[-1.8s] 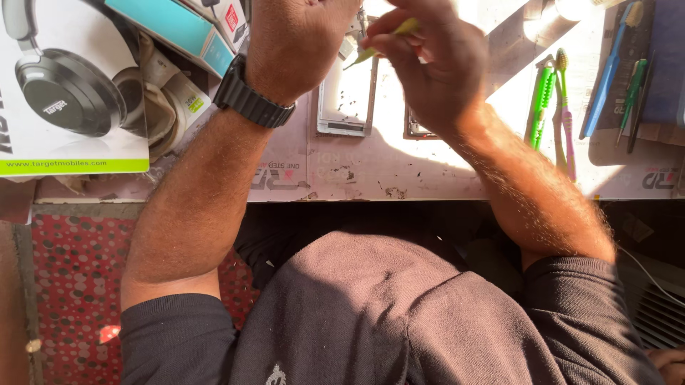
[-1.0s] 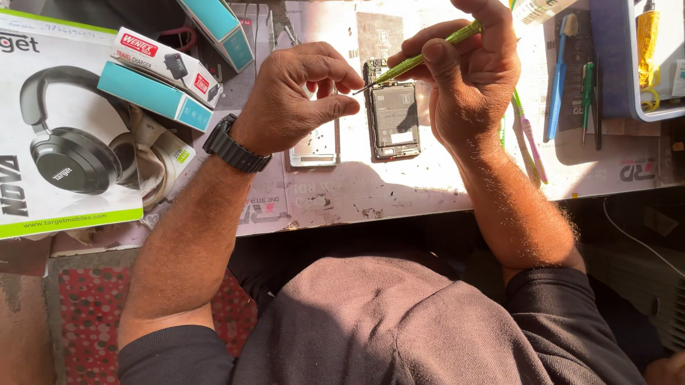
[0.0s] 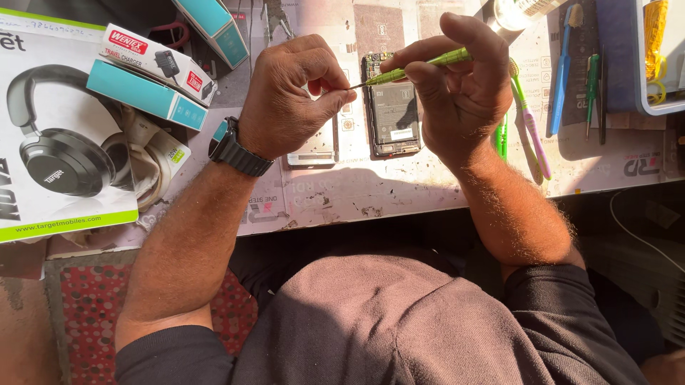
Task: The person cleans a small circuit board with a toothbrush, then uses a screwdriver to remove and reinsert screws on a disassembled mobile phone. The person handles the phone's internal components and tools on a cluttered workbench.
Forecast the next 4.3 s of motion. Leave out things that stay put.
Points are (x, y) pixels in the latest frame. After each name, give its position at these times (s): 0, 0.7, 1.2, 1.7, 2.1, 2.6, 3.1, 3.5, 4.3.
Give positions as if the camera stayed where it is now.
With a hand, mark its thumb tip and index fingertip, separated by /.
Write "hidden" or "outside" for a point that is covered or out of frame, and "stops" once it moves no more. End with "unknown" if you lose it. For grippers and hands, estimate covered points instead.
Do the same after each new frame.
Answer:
green precision screwdriver: (422, 66) (425, 68) (466, 120) (471, 144) (470, 143) (468, 143) (461, 146) stops
left hand: (354, 96)/(343, 97) (358, 96)/(343, 100) (362, 138)/(374, 115) (369, 171)/(386, 155) stops
right hand: (417, 71)/(452, 18) (415, 74)/(453, 20) (457, 127)/(491, 89) (462, 150)/(490, 115) (462, 149)/(488, 116) (460, 146)/(487, 115) (449, 148)/(462, 122) (445, 146)/(453, 123) (439, 149)/(457, 118)

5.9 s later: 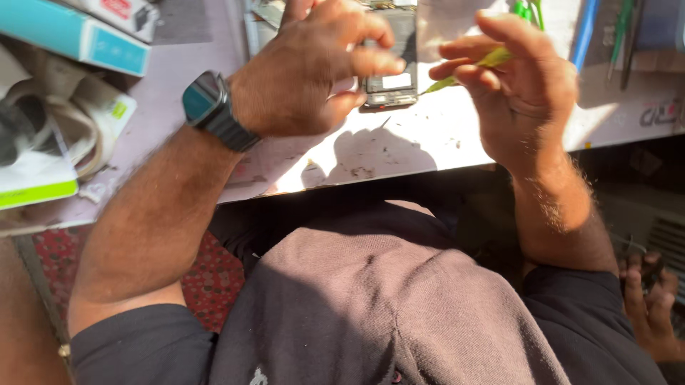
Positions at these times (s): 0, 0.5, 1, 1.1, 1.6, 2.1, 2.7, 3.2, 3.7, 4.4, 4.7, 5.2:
green precision screwdriver: (469, 70) (310, 41) (321, 22) (363, 3) outside outside (447, 3) (480, 67) (469, 100) stops
right hand: (456, 72)/(477, 29) (310, 33)/outside (317, 13)/outside (356, 3)/outside outside (441, 7)/outside (444, 11)/outside (477, 79)/(533, 15) (462, 108)/(496, 64) (459, 105)/(489, 63) (460, 107)/(490, 64) (455, 105)/(486, 65)

